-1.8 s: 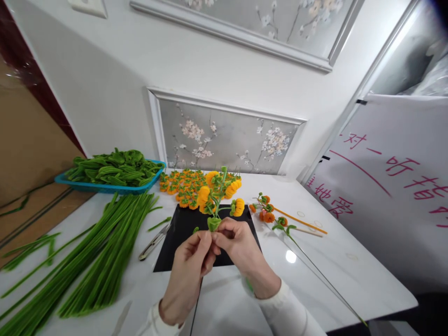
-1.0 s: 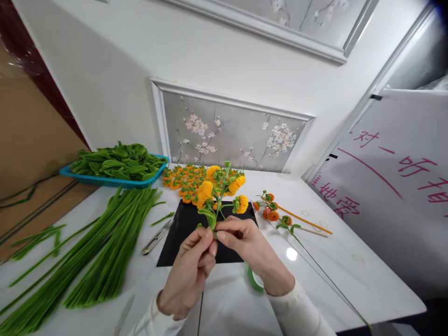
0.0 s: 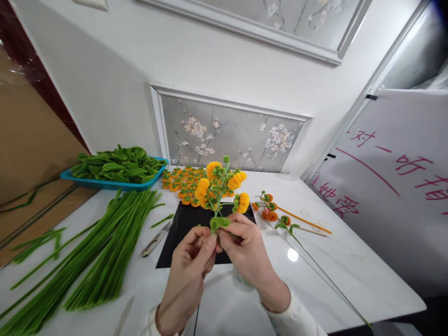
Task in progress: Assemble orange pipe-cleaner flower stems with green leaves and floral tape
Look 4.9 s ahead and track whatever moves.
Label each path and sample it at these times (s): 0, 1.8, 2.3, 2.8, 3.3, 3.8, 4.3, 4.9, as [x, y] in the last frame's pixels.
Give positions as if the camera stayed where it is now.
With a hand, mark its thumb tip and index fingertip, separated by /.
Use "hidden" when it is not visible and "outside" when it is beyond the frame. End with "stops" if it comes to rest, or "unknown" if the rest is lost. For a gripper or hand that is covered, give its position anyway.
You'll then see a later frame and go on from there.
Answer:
orange pipe-cleaner flower stem: [219, 196] [228, 196] [227, 197] [231, 195] [201, 199] [217, 205] [232, 206] [239, 209]
green floral tape roll: [251, 277] [251, 277] [251, 277] [251, 277] [251, 277] [251, 277] [266, 228] hidden
left hand: [215, 233]/[213, 239] [219, 240]/[223, 263] [220, 238]/[221, 265] [228, 232]/[224, 244] [222, 227]/[218, 229] [220, 229]/[219, 228] [235, 235]/[225, 239] [231, 241]/[229, 258]
right hand: [222, 233]/[216, 250] [220, 236]/[222, 247] [221, 240]/[219, 246] [225, 231]/[230, 241] [231, 235]/[224, 224] [259, 235]/[254, 243] [250, 240]/[244, 224] [234, 219]/[236, 231]

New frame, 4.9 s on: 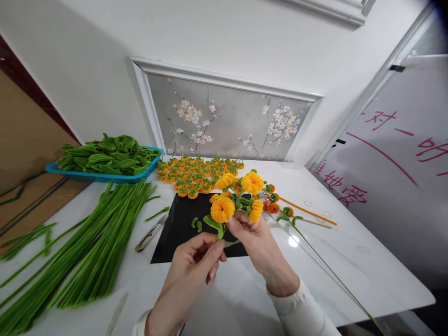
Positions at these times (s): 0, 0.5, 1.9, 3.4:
orange pipe-cleaner flower stem: [234, 205] [233, 204] [204, 192] [198, 195]
left hand: [225, 242]/[223, 259] [223, 244]/[224, 252] [203, 219]/[201, 232] [200, 224]/[200, 238]
right hand: [228, 217]/[230, 230] [227, 233]/[225, 249] [290, 258]/[279, 254] [228, 225]/[222, 216]

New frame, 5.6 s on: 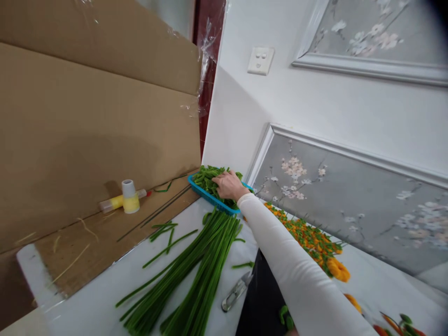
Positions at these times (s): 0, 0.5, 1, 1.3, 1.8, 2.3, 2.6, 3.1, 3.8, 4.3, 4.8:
orange pipe-cleaner flower stem: hidden hidden [317, 291] [352, 283] [385, 292] [377, 290] [376, 290] [382, 296] [372, 289] [366, 283] [367, 291]
green pipe-cleaner leaf: hidden hidden [253, 173] outside outside outside outside outside stops
right hand: [218, 187]/[214, 184] [222, 187]/[216, 187] [256, 172]/[252, 164] outside outside outside outside/[375, 333] outside outside outside outside

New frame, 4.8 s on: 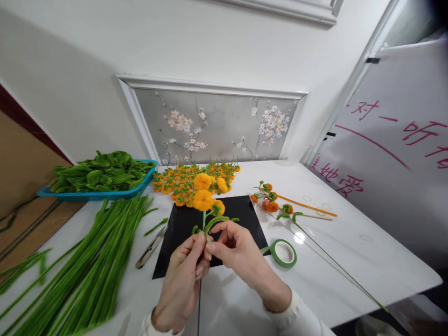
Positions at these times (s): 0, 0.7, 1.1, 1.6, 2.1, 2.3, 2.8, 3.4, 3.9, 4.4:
orange pipe-cleaner flower stem: [206, 203] [209, 203] [211, 204] [212, 204] [208, 204] [207, 203] [210, 203] [218, 205] [203, 193] [213, 200]
green pipe-cleaner leaf: [234, 219] [234, 219] [234, 219] [234, 219] [234, 219] [234, 219] [234, 219] [234, 219] [232, 224] [227, 230]
left hand: [206, 233]/[210, 249] [209, 234]/[206, 253] [209, 235]/[209, 254] [210, 236]/[206, 248] [212, 236]/[213, 242] [209, 232]/[215, 241] [215, 239]/[210, 247] [216, 241]/[218, 240] [205, 234]/[206, 227] [197, 233]/[211, 233]
right hand: [209, 245]/[211, 235] [211, 245]/[212, 233] [212, 243]/[214, 232] [210, 248]/[210, 235] [215, 248]/[217, 231] [214, 249]/[216, 232] [217, 249]/[218, 232] [223, 249]/[223, 237] [233, 223]/[226, 224] [239, 226]/[233, 223]

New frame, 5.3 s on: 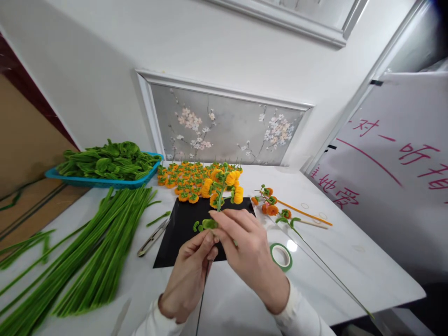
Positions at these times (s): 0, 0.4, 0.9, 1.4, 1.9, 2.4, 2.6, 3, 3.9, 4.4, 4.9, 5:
orange pipe-cleaner flower stem: [221, 193] [217, 189] [224, 191] [229, 196] [229, 197] [232, 198] [230, 197] [223, 195] [239, 191] [239, 190] [242, 187] [243, 187]
green pipe-cleaner leaf: [209, 224] [200, 219] [209, 222] [212, 219] [208, 219] [211, 219] [214, 215] [218, 217] [228, 211] [231, 208] [247, 209] [248, 209]
left hand: [217, 234]/[219, 238] [213, 236]/[212, 226] [220, 241]/[220, 231] [221, 232]/[220, 240] [219, 239]/[217, 239] [221, 243]/[218, 248] [221, 235]/[221, 247] [216, 232]/[218, 248] [231, 238]/[227, 249] [233, 240]/[231, 253] [236, 239]/[237, 257] [236, 239]/[236, 258]
right hand: [225, 227]/[214, 215] [226, 225]/[220, 223] [224, 223]/[224, 235] [224, 225]/[221, 239] [221, 233]/[217, 237] [220, 239]/[223, 250] [222, 234]/[222, 246] [219, 234]/[218, 241] [228, 230]/[229, 239] [230, 229]/[234, 240] [235, 230]/[237, 246] [236, 230]/[237, 246]

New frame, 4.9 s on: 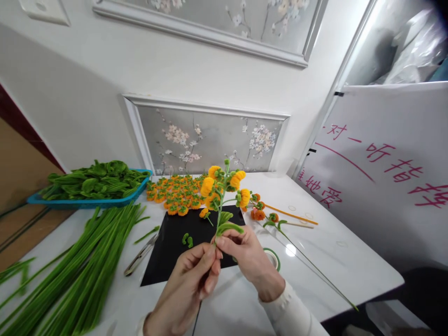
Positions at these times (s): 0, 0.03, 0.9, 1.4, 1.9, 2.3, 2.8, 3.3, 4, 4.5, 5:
orange pipe-cleaner flower stem: [223, 198] [224, 198] [224, 202] [223, 203] [217, 201] [213, 201] [214, 200] [217, 199] [222, 194] [217, 184] [208, 194]
green pipe-cleaner leaf: [225, 217] [225, 217] [222, 221] [221, 221] [222, 223] [221, 218] [223, 218] [228, 217] [223, 223] [214, 218] [195, 218]
left hand: [218, 247]/[220, 266] [218, 248]/[219, 266] [218, 251]/[218, 262] [219, 248]/[219, 257] [215, 238]/[214, 249] [213, 237]/[208, 246] [208, 239]/[208, 242] [213, 234]/[210, 247] [213, 239]/[216, 244] [210, 236]/[214, 242] [215, 227]/[210, 235]
right hand: [216, 239]/[219, 254] [217, 238]/[220, 254] [217, 241]/[222, 255] [218, 239]/[217, 254] [218, 242]/[216, 255] [216, 240]/[212, 254] [214, 238]/[207, 245] [214, 236]/[211, 243] [213, 236]/[213, 238] [215, 233]/[213, 252] [216, 237]/[210, 250]

